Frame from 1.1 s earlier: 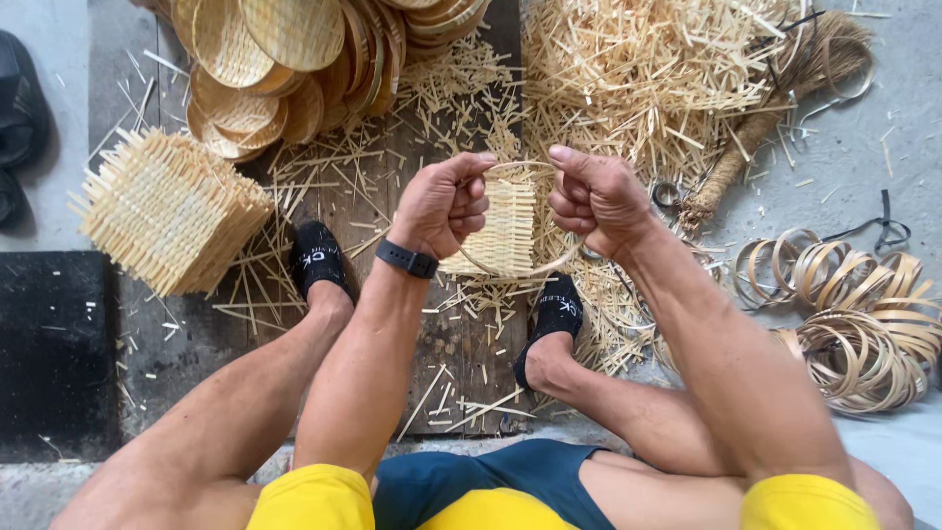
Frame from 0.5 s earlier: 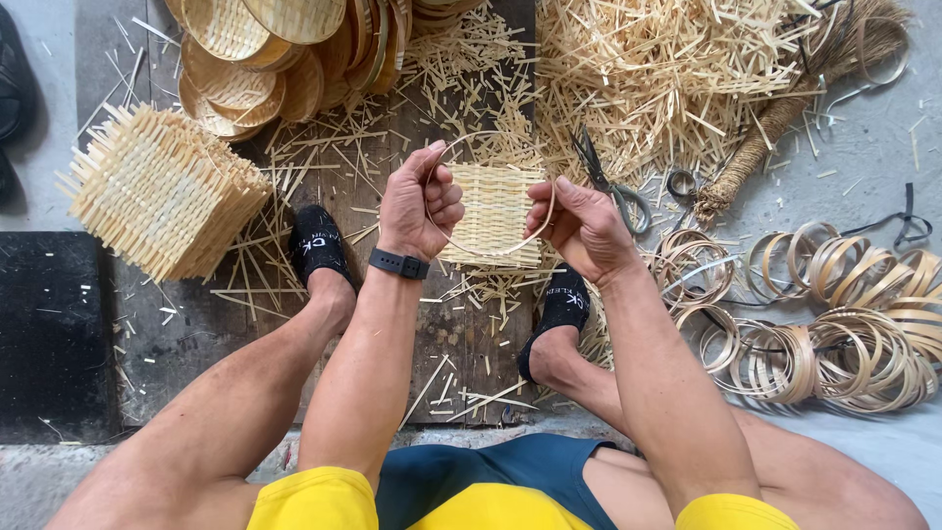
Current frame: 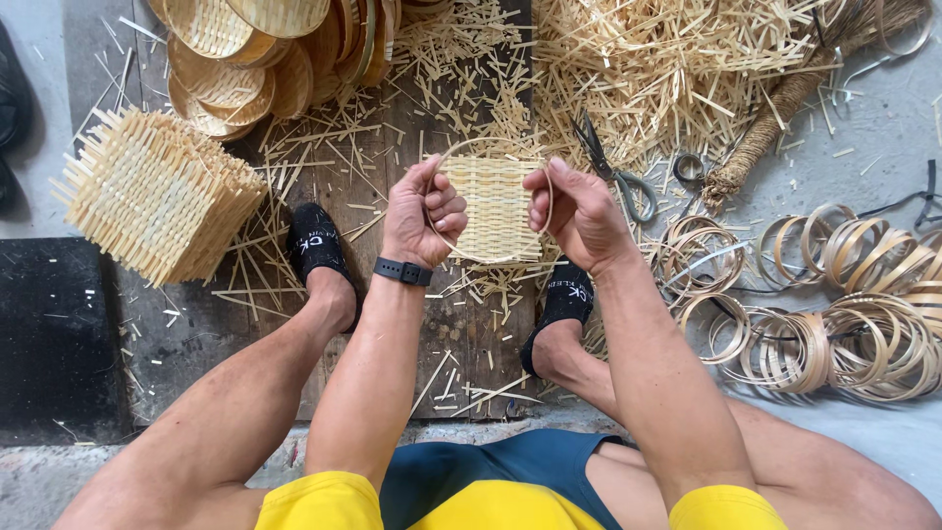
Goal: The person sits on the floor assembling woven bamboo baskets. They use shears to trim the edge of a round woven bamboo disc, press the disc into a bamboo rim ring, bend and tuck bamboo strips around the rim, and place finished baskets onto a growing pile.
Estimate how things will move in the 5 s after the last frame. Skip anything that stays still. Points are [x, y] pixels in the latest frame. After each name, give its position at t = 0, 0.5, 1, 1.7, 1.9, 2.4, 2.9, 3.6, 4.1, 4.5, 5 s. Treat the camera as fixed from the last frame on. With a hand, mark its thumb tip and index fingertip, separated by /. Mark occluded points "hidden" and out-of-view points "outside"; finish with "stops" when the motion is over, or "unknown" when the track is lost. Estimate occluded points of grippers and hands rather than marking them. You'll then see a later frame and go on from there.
thin bamboo rim ring: [487, 199] [416, 219] [618, 113] [708, 62] [736, 47] [809, 5] stops
bamboo rim ring: [701, 255] [701, 255] [701, 255] [694, 253] [627, 230] [527, 248] [494, 157] [499, 194] [485, 204] [486, 211] [482, 198]
left hand: [431, 154]/[433, 183] [387, 153]/[372, 181] [406, 162]/[419, 167] [476, 316]/[553, 266] [462, 339]/[557, 273] [471, 134]/[476, 203] [418, 129]/[448, 139] [452, 148]/[445, 174] [446, 198]/[443, 192] [447, 200]/[440, 194] [449, 184]/[440, 175]
right hand: [557, 165]/[536, 187] [487, 246]/[480, 264] [628, 177]/[616, 181] [697, 229]/[690, 218] [635, 191]/[636, 181] [497, 197]/[501, 188] [578, 142]/[545, 170] [552, 166]/[540, 189] [526, 202]/[528, 194] [526, 209]/[526, 202] [520, 187]/[522, 184]

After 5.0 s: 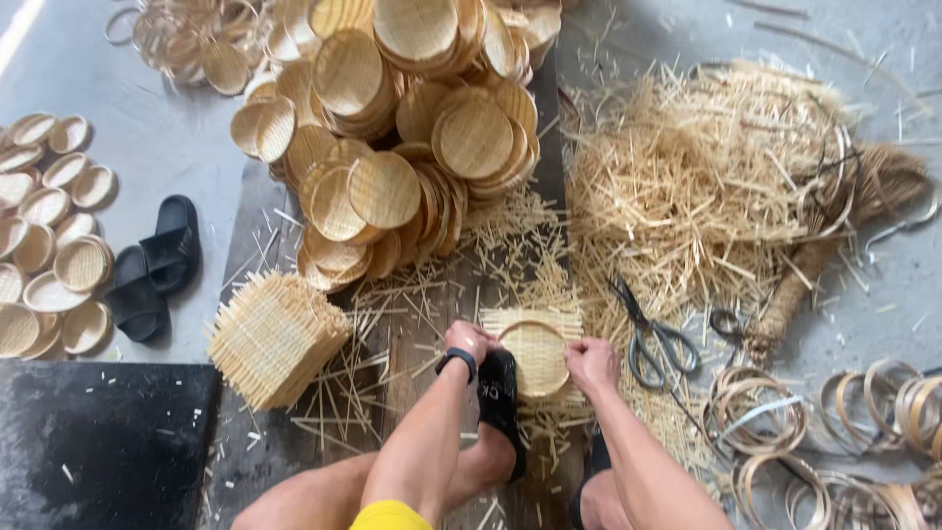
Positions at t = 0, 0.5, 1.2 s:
left hand: [504, 345]/[496, 337] [505, 336]/[498, 331] [543, 309]/[546, 309]
right hand: [568, 350]/[570, 346] [562, 345]/[567, 341] [527, 369]/[528, 399]

